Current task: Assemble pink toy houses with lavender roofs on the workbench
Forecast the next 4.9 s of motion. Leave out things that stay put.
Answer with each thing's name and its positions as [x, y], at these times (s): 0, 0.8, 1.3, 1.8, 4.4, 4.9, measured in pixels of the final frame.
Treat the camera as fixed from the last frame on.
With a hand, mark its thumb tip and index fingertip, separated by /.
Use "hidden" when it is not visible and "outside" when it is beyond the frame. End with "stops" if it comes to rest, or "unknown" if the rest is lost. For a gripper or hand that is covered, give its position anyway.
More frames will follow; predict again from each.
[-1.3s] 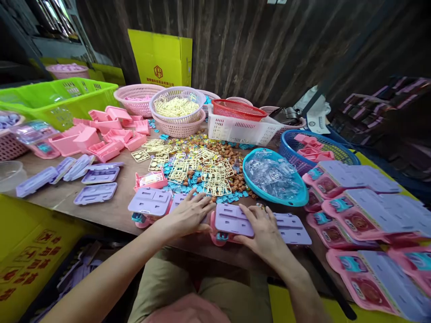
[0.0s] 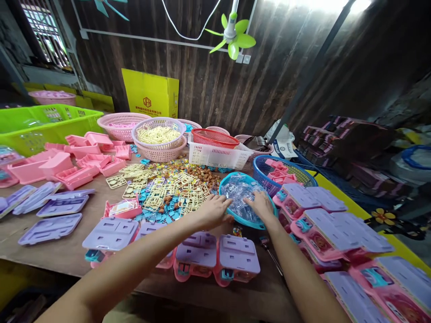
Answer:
left hand: [233, 218]/[232, 202] [232, 185]/[234, 187] [246, 208]/[247, 187] [106, 222]/[115, 196] [83, 219]/[89, 206] [131, 182]/[132, 180]
right hand: [247, 197]/[250, 195] [259, 202]/[260, 202] [248, 202]/[252, 197] [232, 229]/[232, 219] unknown

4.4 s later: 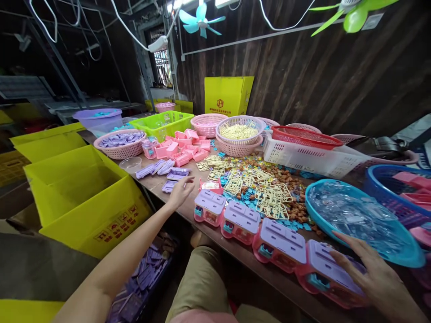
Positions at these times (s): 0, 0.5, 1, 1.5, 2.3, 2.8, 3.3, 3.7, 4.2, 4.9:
handful of small purple plastic parts: hidden hidden hidden hidden hidden [219, 165] [221, 165] [256, 182] [278, 224] [323, 314]
left hand: [195, 184]/[197, 178] [217, 168]/[216, 166] [216, 169]/[215, 170] unknown

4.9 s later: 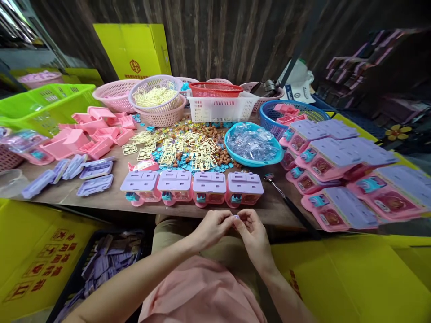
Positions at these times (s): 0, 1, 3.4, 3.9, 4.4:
left hand: [241, 218]/[232, 230] [240, 217]/[237, 220] [239, 178]/[241, 185] unknown
right hand: [235, 217]/[238, 217] [239, 217]/[239, 218] [236, 204]/[238, 206] stops

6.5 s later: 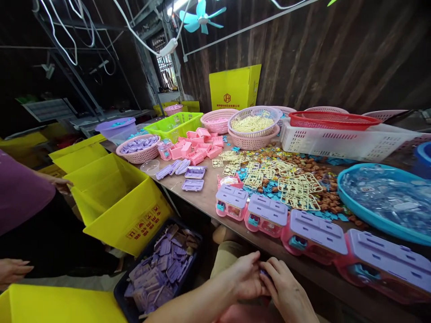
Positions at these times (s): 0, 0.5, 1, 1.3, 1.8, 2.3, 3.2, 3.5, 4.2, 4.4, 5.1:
left hand: [258, 251]/[270, 261] [208, 251]/[210, 254] [191, 252]/[191, 255] [243, 257]/[243, 266] [275, 281]/[274, 295] [284, 281]/[275, 290] unknown
right hand: [263, 268]/[257, 268] [250, 263]/[247, 265] [262, 264]/[261, 260] [266, 270]/[268, 271] [270, 282]/[267, 279] [281, 276]/[279, 282] [292, 256]/[297, 263] [295, 254]/[298, 262] [300, 252]/[300, 260] stops

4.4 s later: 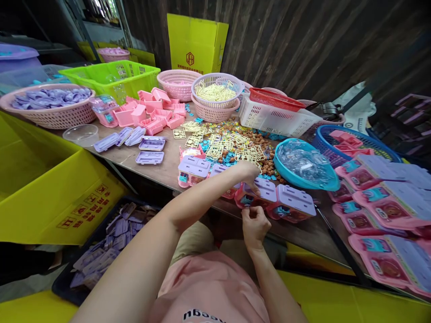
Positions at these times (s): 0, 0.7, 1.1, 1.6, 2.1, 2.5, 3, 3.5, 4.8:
left hand: [257, 195]/[252, 178] [255, 195]/[253, 178] [255, 196]/[253, 181] [255, 196]/[254, 179] [258, 194]/[255, 180] [255, 195]/[253, 179] [252, 193]/[252, 181] [255, 199]/[256, 197] [210, 202]/[209, 215]
right hand: [248, 207]/[248, 213] [247, 206]/[248, 212] [246, 206]/[247, 213] [248, 205]/[248, 212] [246, 207]/[248, 211] [246, 207]/[247, 212] [245, 204]/[247, 208] [239, 209]/[239, 209] [210, 207]/[206, 206]

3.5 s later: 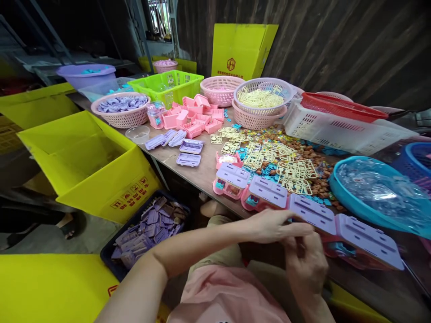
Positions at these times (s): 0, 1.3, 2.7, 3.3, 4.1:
left hand: [314, 229]/[310, 225] [250, 218]/[246, 231] [248, 212]/[241, 220] [252, 214]/[241, 228] [258, 195]/[255, 190]
right hand: [287, 234]/[285, 233] [249, 223]/[243, 220] [248, 217]/[245, 214] [246, 219]/[242, 219] [254, 212]/[253, 220]

